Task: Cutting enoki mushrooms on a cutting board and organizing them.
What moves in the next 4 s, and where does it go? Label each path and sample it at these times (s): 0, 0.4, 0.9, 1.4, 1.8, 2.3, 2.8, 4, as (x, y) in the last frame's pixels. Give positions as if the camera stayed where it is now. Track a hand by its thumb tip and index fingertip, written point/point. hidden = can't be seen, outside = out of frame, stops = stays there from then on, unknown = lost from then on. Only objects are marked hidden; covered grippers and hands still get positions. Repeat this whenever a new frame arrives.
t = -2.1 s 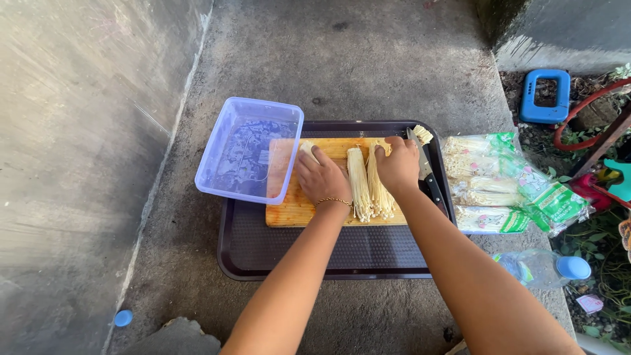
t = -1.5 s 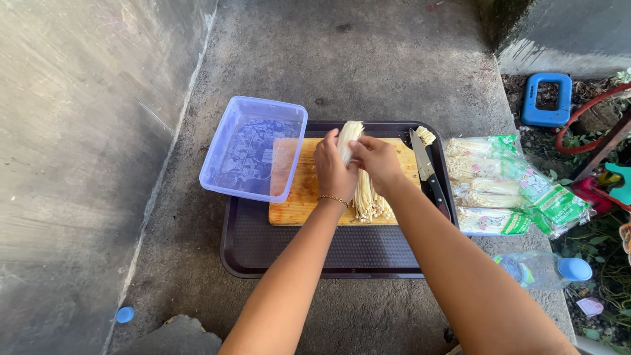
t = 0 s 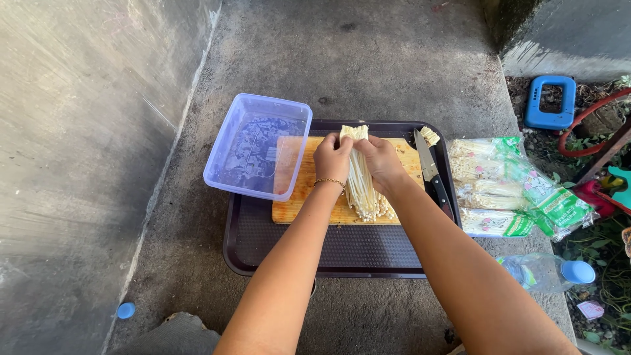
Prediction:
enoki mushroom bunch: (355, 170) (329, 162) (296, 178) (288, 183) (286, 197) (294, 182) stops
enoki mushroom bunch: hidden (355, 159) (361, 164) (356, 175) (336, 180) (331, 183) stops
enoki mushroom bunch: (368, 191) (368, 191) (368, 191) (368, 191) (368, 191) (368, 191) (364, 184) (347, 167)
left hand: (349, 136)/(348, 139) (329, 134)/(320, 141) (307, 153)/(302, 154) (310, 160)/(302, 143) (335, 172)/(312, 148) (326, 159)/(319, 143) (337, 164)/(330, 154) (361, 135)/(358, 140)
right hand: (355, 140)/(347, 142) (362, 140)/(351, 139) (368, 138)/(369, 144) (355, 147)/(355, 155) (333, 170)/(357, 140) (358, 146)/(358, 148) (353, 175)/(374, 147) (362, 137)/(360, 144)

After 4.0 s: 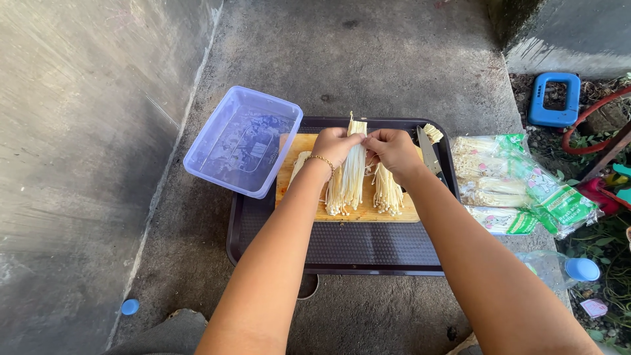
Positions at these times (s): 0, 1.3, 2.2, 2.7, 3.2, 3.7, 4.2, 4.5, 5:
enoki mushroom bunch: (349, 168) (275, 115) (354, 181) (351, 198) stops
enoki mushroom bunch: (387, 187) (387, 187) (380, 184) (395, 175) (375, 152) (361, 154) (355, 153) (315, 144) (292, 189)
left hand: (363, 135)/(360, 140) (283, 105)/(277, 112) (368, 149)/(360, 155) (359, 162)/(351, 137) (380, 128)/(372, 134) (370, 125)/(368, 130) (367, 132)/(363, 139) (324, 114)/(324, 119) (313, 156)/(306, 154)
right hand: (364, 138)/(362, 145) (362, 160)/(362, 164) (373, 154)/(393, 143) (391, 152)/(404, 147) (383, 135)/(378, 131) (373, 132)/(369, 135) (369, 133)/(367, 139) (378, 128)/(374, 133) (320, 168)/(321, 173)

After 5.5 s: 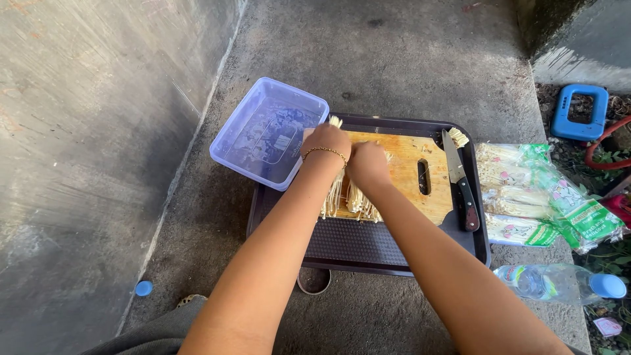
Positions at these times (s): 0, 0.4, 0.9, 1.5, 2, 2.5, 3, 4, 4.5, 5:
enoki mushroom bunch: (354, 195) (354, 195) (354, 195) (380, 177) (380, 181) (385, 162) (378, 176) (380, 184) stops
enoki mushroom bunch: (370, 202) (379, 187) (401, 198) (406, 189) stops
enoki mushroom bunch: (333, 173) (341, 173) (334, 115) (341, 176) (339, 181) (337, 164) (355, 173) (361, 183) (353, 184) (353, 184)
left hand: (339, 134)/(326, 138) (353, 130)/(349, 149) (331, 85)/(330, 99) (347, 133)/(342, 154) (353, 143)/(341, 151) (345, 115)/(347, 135) (366, 147)/(358, 150) (354, 128)/(349, 133) (310, 125)/(317, 135) (263, 135)/(276, 131)
right hand: (352, 155)/(353, 159) (368, 169)/(391, 156) (392, 153)/(409, 139) (371, 175)/(371, 157) (361, 183)/(369, 185) (350, 180)/(351, 183) (370, 184)/(371, 177) (390, 155)/(380, 155) (389, 133)/(375, 139) (359, 120)/(341, 130)

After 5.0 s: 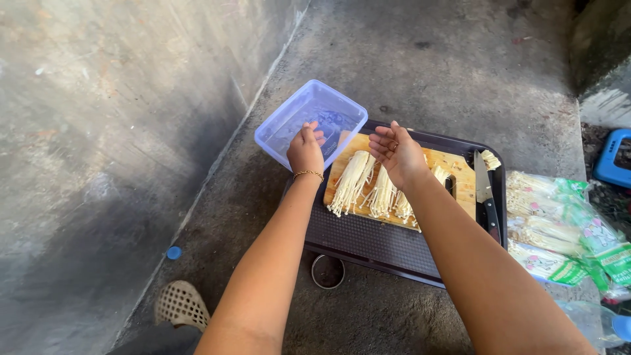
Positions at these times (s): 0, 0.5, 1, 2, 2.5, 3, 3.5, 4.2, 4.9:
green tape roll: (327, 271) (327, 271) (327, 271) (324, 255) (323, 263) (310, 265) (244, 239) (277, 171) (399, 151)
left hand: (306, 124)/(317, 124) (256, 136)/(271, 129) (217, 176)/(233, 168) (292, 245)/(299, 244) (320, 261)/(323, 252) (304, 261)/(306, 257) (234, 236)/(243, 225) (268, 165)/(271, 153) (381, 141)/(381, 146)
right hand: (396, 123)/(378, 130) (362, 119)/(338, 128) (277, 143)/(255, 153) (306, 258)/(307, 253) (329, 277)/(323, 258) (314, 275)/(313, 262) (264, 267)/(256, 252) (294, 187)/(294, 174) (421, 146)/(409, 145)

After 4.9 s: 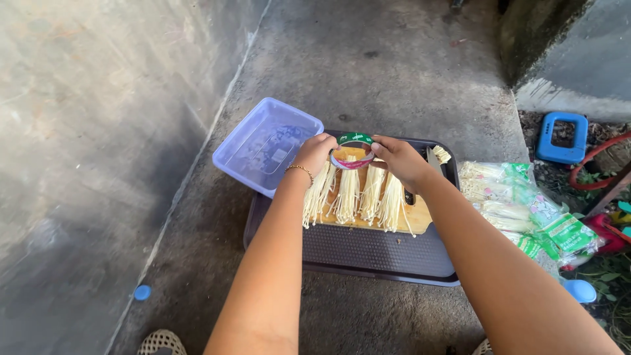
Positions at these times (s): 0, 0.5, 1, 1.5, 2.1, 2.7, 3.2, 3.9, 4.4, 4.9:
green tape roll: (352, 151) (363, 153) (374, 159) (367, 166) (368, 166) (373, 175) (379, 173) (384, 181) (387, 183) (387, 184)
left hand: (336, 144)/(338, 149) (350, 131)/(356, 141) (356, 141)/(373, 140) (348, 149)/(360, 152) (353, 147)/(357, 153) (367, 151)/(367, 160) (373, 153)/(372, 157) (376, 171)/(384, 181) (375, 179)/(383, 184) (382, 172)/(388, 184)
right hand: (372, 144)/(362, 144) (387, 142)/(375, 139) (390, 134)/(385, 143) (387, 144)/(374, 142) (380, 144)/(369, 144) (384, 152)/(372, 151) (394, 151)/(387, 149) (390, 160)/(388, 165) (389, 165)/(390, 168) (390, 166)/(391, 170)

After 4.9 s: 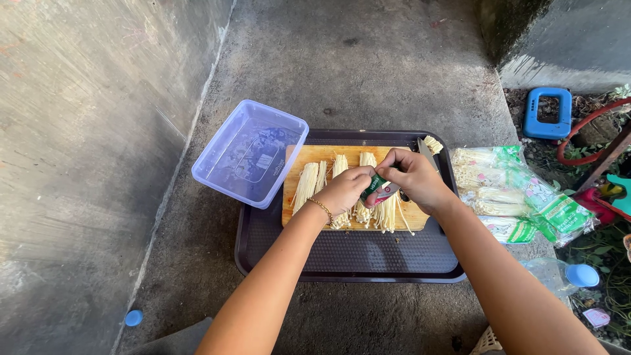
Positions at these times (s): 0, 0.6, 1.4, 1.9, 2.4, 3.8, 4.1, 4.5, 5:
green tape roll: (379, 188) (379, 188) (383, 194) (377, 196) (376, 202) (407, 183) (400, 190) (407, 187) (411, 185)
left hand: (372, 176)/(379, 188) (372, 178)/(378, 189) (376, 170)/(376, 167) (359, 169)/(354, 170) (365, 162)/(361, 164) (379, 155)/(378, 157) (351, 152)/(352, 153) (336, 152)/(336, 152) (336, 168)/(336, 168)
right hand: (380, 169)/(381, 173) (380, 169)/(381, 172) (397, 160)/(392, 165) (382, 178)/(374, 175) (374, 204)/(377, 190) (395, 183)/(411, 169) (393, 188)/(390, 168) (391, 182)/(394, 168) (399, 180)/(401, 177)

